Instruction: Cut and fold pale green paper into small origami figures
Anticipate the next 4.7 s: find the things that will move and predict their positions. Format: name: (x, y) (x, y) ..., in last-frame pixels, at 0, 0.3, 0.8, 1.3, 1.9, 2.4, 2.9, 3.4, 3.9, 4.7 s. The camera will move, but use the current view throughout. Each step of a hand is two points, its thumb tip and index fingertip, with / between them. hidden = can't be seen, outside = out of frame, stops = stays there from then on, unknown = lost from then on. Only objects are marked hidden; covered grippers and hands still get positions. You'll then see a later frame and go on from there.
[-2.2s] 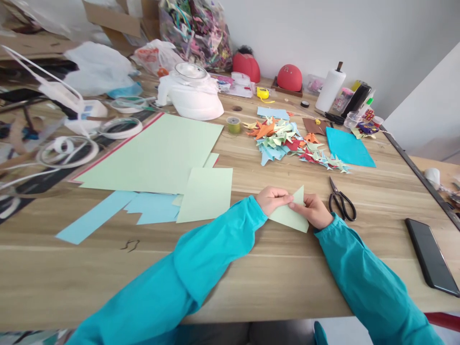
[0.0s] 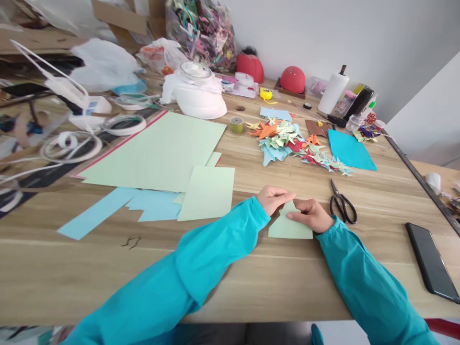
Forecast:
folded pale green paper: (290, 224) (290, 203) (302, 197) (302, 198) (300, 199) (302, 191) (304, 196) (303, 198) (302, 202) (302, 202)
left hand: (297, 194)/(285, 207) (285, 178)/(286, 186) (295, 193)/(292, 187) (293, 194)/(293, 188) (297, 205)/(299, 192) (297, 196)/(291, 197) (299, 198)/(293, 198) (299, 199)/(291, 200) (298, 203)/(294, 201) (299, 203)/(292, 202)
right hand: (288, 216)/(300, 222) (305, 197)/(293, 203) (303, 191)/(300, 191) (297, 197)/(296, 187) (298, 198)/(298, 194) (307, 196)/(296, 192) (295, 198)/(295, 200) (297, 197)/(296, 199) (296, 197)/(298, 202) (293, 202)/(296, 204)

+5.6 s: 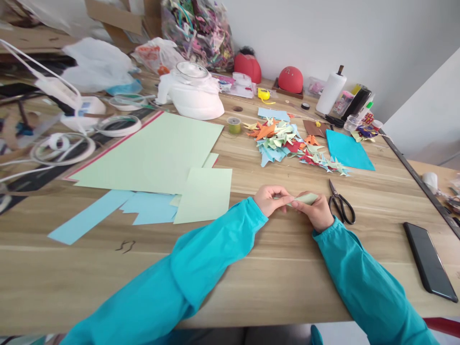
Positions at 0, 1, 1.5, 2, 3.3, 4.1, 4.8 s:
left hand: (297, 199)/(291, 203) (298, 200)/(288, 203) (294, 188)/(291, 200) (293, 190)/(288, 197) (293, 189)/(289, 196) (298, 198)/(293, 198) (296, 200)/(293, 202)
right hand: (291, 204)/(295, 207) (296, 200)/(298, 203) (299, 196)/(301, 199) (300, 193)/(303, 197) (300, 194)/(301, 198) (294, 200)/(297, 207) (291, 204)/(295, 206)

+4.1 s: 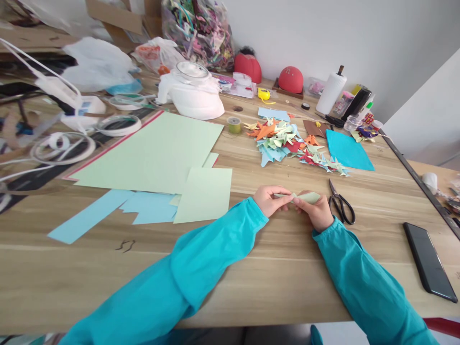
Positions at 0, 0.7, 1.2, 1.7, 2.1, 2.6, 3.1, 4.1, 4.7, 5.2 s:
folded pale green paper: (305, 197) (304, 199) (299, 204) (299, 204) (301, 196) (302, 196) (302, 192) (302, 192) (297, 187) (306, 194)
left hand: (298, 198)/(293, 198) (296, 199)/(293, 202) (296, 201)/(291, 204) (295, 200)/(290, 201) (296, 196)/(290, 196) (296, 197)/(291, 197) (295, 197)/(291, 192) (295, 197)/(289, 193) (291, 191)/(286, 187) (298, 199)/(292, 200)
right hand: (294, 200)/(297, 207) (291, 204)/(295, 206) (295, 199)/(295, 205) (305, 189)/(293, 202) (291, 201)/(294, 205) (290, 204)/(293, 208) (295, 199)/(295, 205) (294, 199)/(297, 204) (307, 189)/(306, 192) (298, 196)/(299, 197)

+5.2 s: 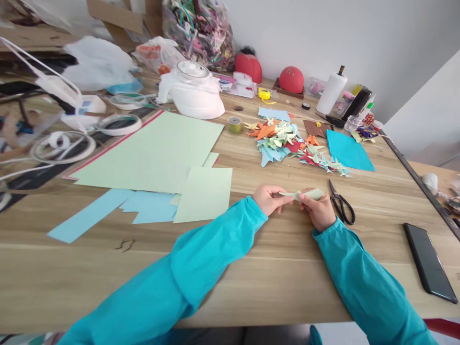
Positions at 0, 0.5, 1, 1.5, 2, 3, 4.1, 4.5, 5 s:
folded pale green paper: (306, 195) (307, 194) (306, 195) (306, 197) (304, 198) (300, 202) (304, 195) stops
left hand: (298, 199)/(292, 200) (295, 192)/(292, 203) (298, 198)/(296, 196) (298, 197)/(296, 197) (297, 198)/(292, 202) (296, 199)/(294, 198) (296, 198)/(291, 193) (295, 197)/(293, 188) (294, 196)/(295, 189)
right hand: (298, 196)/(300, 197) (299, 195)/(300, 196) (298, 197)/(300, 199) (294, 201)/(296, 204) (290, 205)/(296, 207) (302, 193)/(298, 198) (295, 198)/(297, 205) (297, 195)/(299, 205) (296, 197)/(308, 177)

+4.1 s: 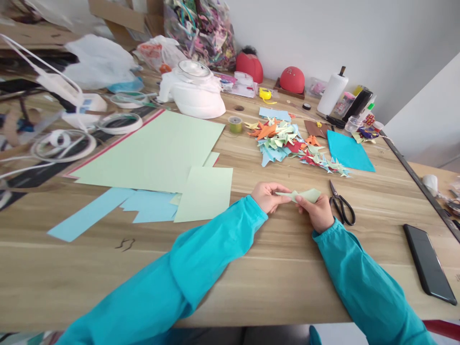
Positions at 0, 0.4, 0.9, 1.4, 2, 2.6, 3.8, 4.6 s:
folded pale green paper: (305, 196) (305, 194) (304, 193) (302, 193) (299, 194) (298, 196) (288, 199) (288, 199)
left hand: (296, 198)/(291, 194) (295, 198)/(294, 188) (294, 196)/(296, 189) (293, 199)/(296, 189) (292, 202)/(295, 193) (286, 196)/(286, 197) (282, 194)/(284, 195) (283, 196)/(280, 198)
right hand: (296, 198)/(298, 206) (297, 195)/(299, 205) (297, 198)/(309, 177) (295, 200)/(304, 185) (295, 199)/(301, 200) (297, 197)/(299, 185) (290, 195)/(286, 198) (292, 197)/(289, 201)

